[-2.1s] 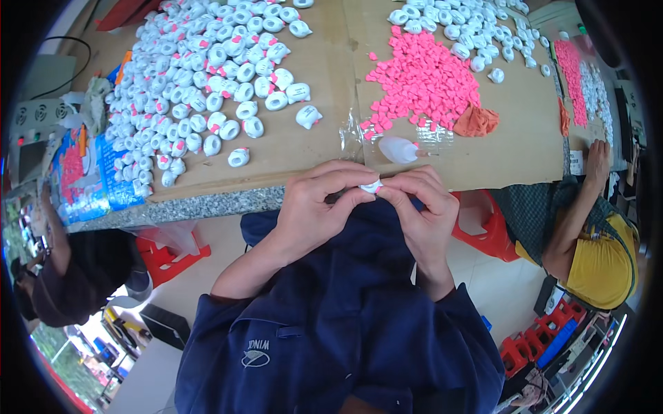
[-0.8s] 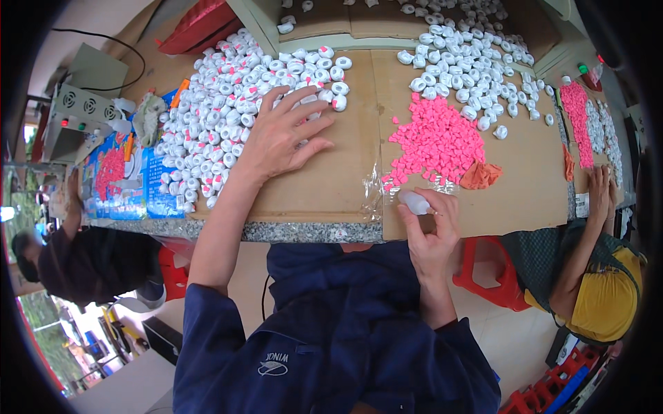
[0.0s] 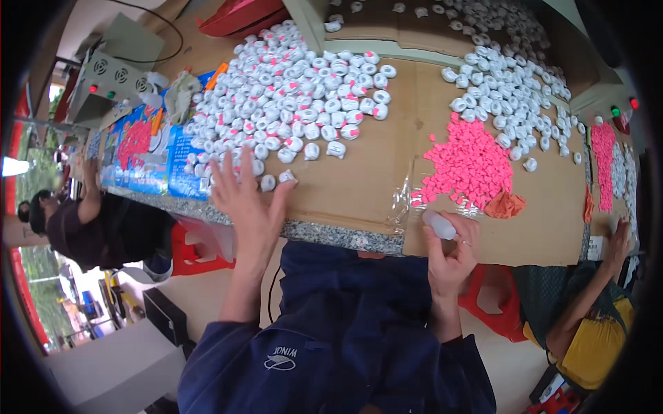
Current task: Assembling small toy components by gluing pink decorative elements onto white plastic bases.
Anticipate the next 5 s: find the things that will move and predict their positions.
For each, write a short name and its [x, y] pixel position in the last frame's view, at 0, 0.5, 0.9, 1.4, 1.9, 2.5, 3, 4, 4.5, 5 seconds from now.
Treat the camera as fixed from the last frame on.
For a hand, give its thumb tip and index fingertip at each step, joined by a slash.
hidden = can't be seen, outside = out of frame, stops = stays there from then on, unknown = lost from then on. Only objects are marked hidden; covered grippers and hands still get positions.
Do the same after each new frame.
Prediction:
translucent glue bottle: [439, 225] [436, 225] [434, 227] [455, 237] [448, 247] [448, 245] [456, 246] [438, 218] stops
white plastic base: hidden hidden [383, 100] [396, 164] [389, 203] [389, 203] [389, 204] [398, 232] [402, 234] [413, 245]
small pink decorative piece: hidden hidden hidden hidden [448, 217] [448, 217] [448, 217] hidden hidden [423, 242]
left hand: [288, 184]/[261, 148] [301, 156]/[262, 118] [385, 109]/[383, 94] [392, 176]/[399, 150] [383, 211]/[391, 190] [384, 210]/[391, 188] [383, 214]/[390, 192] [392, 242]/[399, 220] [396, 243]/[407, 221] [407, 254]/[413, 233]
right hand: [428, 227]/[444, 215] [424, 229]/[442, 216] [424, 232]/[440, 217] [441, 243]/[460, 221] [430, 249]/[444, 226] [431, 246]/[444, 225] [439, 250]/[456, 224] [456, 226]/[457, 217] [456, 230]/[458, 223] [430, 251]/[432, 244]

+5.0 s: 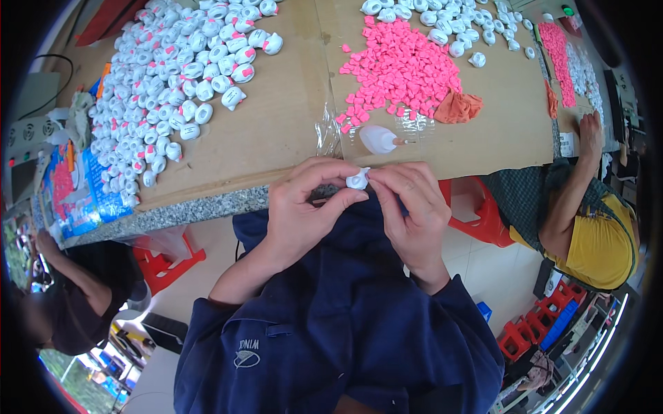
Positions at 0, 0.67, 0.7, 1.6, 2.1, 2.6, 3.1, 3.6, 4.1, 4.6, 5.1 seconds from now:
translucent glue bottle: [379, 140] [379, 140] [379, 140] [375, 141] [373, 142] [376, 143] [378, 142] [413, 161] [409, 189] [405, 205] [398, 202]
white plastic base: [357, 180] [357, 193] [357, 193] hidden hidden hidden hidden hidden hidden hidden hidden
handful of white plastic bases: hidden hidden hidden hidden outside [342, 10] [312, 104] [301, 102] stops
white plastic base: hidden hidden hidden hidden hidden hidden hidden [270, 158] [299, 163] [314, 166] [317, 167]
small pink decorative piece: [369, 173] [366, 188] [366, 189] hidden hidden hidden hidden hidden hidden hidden hidden
left hand: [355, 192]/[353, 166] [352, 201]/[357, 184] [352, 201]/[357, 185] [411, 11]/outside [398, 1]/outside [352, 15]/[346, 7] [324, 112]/[316, 82] [248, 156]/[263, 134] [287, 176]/[297, 141] [296, 167]/[312, 146] [300, 168]/[312, 150]
right hand: [380, 181]/[380, 172] [368, 193]/[373, 185] [368, 193]/[373, 185] [366, 153]/[380, 132] [368, 151]/[380, 132] [368, 153]/[380, 133] [370, 153]/[381, 130] [395, 168]/[412, 136] [386, 205]/[405, 163] [382, 220]/[397, 178] [378, 213]/[388, 179]

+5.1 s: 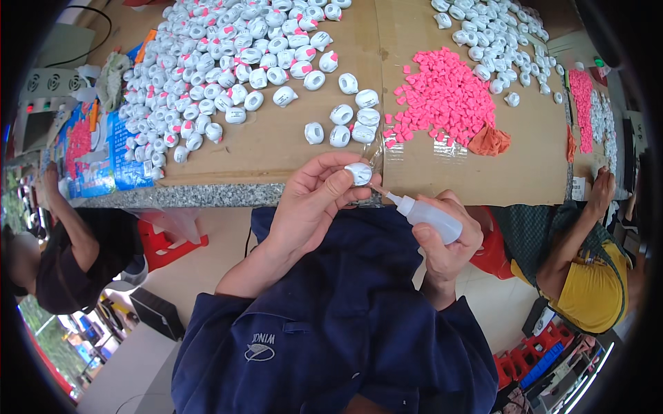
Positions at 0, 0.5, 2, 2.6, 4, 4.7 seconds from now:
translucent glue bottle: [430, 218] [448, 207] [422, 160] [422, 160] [422, 160] [428, 163]
white plastic base: [358, 174] [356, 170] [388, 208] [394, 209] [279, 131] [278, 120]
small pink decorative piece: hidden hidden [394, 204] [399, 217] [285, 134] hidden
left hand: [343, 172]/[356, 157] [341, 171]/[355, 155] [378, 205]/[390, 194] [386, 218]/[395, 201] [284, 140]/[277, 118] [288, 126]/[286, 102]
right hand: [408, 226]/[422, 196] [419, 219]/[436, 189] [403, 217]/[409, 205] [396, 214]/[410, 208] [420, 184]/[441, 167] [419, 174]/[432, 160]

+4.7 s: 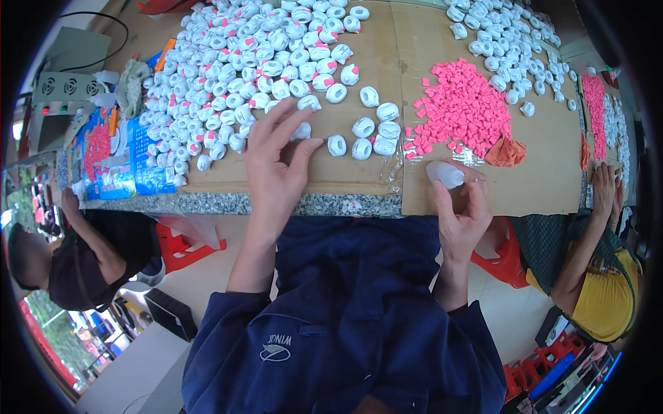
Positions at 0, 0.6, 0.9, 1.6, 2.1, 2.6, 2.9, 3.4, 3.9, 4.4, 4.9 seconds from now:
translucent glue bottle: [446, 175] [464, 201] [452, 230] [443, 223] [446, 220] [442, 224] [466, 196] [448, 171] stops
orange cloth: [506, 152] [506, 152] [506, 152] [506, 152] [506, 152] [506, 152] [506, 152] [506, 152] [519, 196] [440, 222] [531, 185]
white plastic base: [300, 131] [296, 145] [294, 151] stops
white plastic base: [337, 145] [335, 147] [356, 179] [369, 180] [372, 182] [372, 182] [378, 189] [389, 198] [402, 202] [414, 220] [408, 216]
left hand: [310, 137]/[308, 114] [339, 161]/[337, 139] [363, 194]/[361, 163] [375, 197]/[381, 165] [377, 198]/[384, 166] [378, 198]/[385, 167] [380, 205]/[389, 172] [385, 213]/[388, 183] [396, 215]/[401, 188] [407, 228]/[416, 203] [397, 229]/[402, 202]
right hand: [437, 185]/[450, 171] [453, 209]/[471, 180] [430, 238]/[448, 201] [424, 230]/[435, 201] [426, 228]/[437, 200] [428, 229]/[438, 202] [446, 203]/[466, 176] [491, 170]/[505, 158] [526, 195]/[525, 184] [420, 218]/[436, 204] [508, 181]/[525, 174]

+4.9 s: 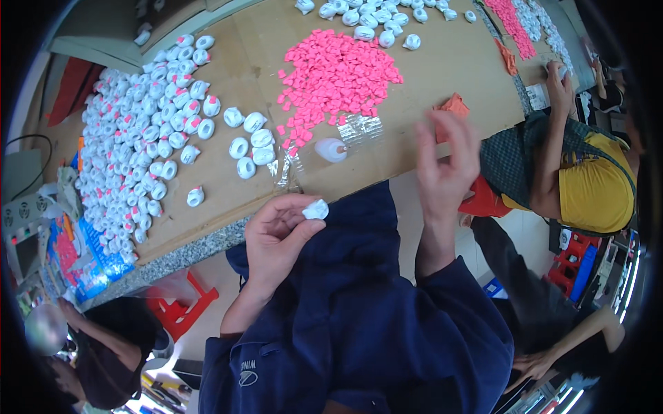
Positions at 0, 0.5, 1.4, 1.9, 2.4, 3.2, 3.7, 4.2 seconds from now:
translucent glue bottle: [331, 150] [331, 150] [331, 150] [331, 150] [331, 150] [353, 211] [350, 211] hidden
white plastic base: [315, 210] [316, 204] [319, 211] [306, 221] [220, 139] stops
white plastic base: [246, 168] [246, 168] [246, 168] [246, 168] [247, 166] [262, 191] stops
small pink decorative piece: hidden [379, 160] [328, 209] [316, 218] hidden hidden hidden hidden
left hand: [318, 225]/[311, 197] [317, 218]/[312, 191] [318, 218]/[324, 194] [307, 226]/[311, 207] [259, 180]/[242, 155] [259, 203]/[257, 176] [266, 202]/[254, 166] [264, 200]/[252, 164]
right hand: [419, 125]/[434, 109] [384, 166]/[382, 155] [335, 208]/[335, 200] [323, 215]/[323, 209] [348, 165]/[364, 141] [342, 225]/[352, 184] [342, 227]/[345, 193] unknown

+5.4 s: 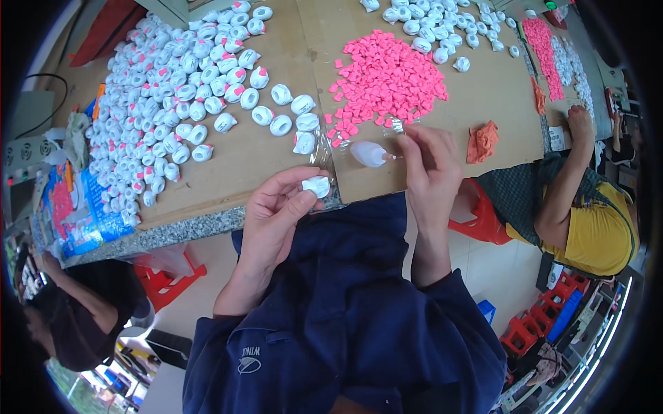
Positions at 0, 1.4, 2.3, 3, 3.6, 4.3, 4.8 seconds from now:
translucent glue bottle: [370, 154] [370, 154] [370, 154] [397, 199] [387, 193] [413, 181] [368, 154]
white plastic base: [316, 186] [350, 206] hidden hidden hidden [262, 153] [262, 153]
white plastic base: [304, 143] [304, 143] [304, 143] [306, 163] [306, 163] [306, 173] [318, 182]
left hand: [308, 195]/[314, 171] [347, 214]/[350, 199] [298, 151]/[287, 136] [308, 175]/[302, 155] [309, 175]/[304, 153] [309, 184]/[304, 163] [315, 195]/[316, 168]
right hand: [403, 141]/[407, 128] [361, 205]/[367, 198] [374, 171]/[396, 152] [377, 212]/[389, 177] [369, 203]/[378, 173] [392, 193]/[406, 160] [391, 157]/[395, 136]

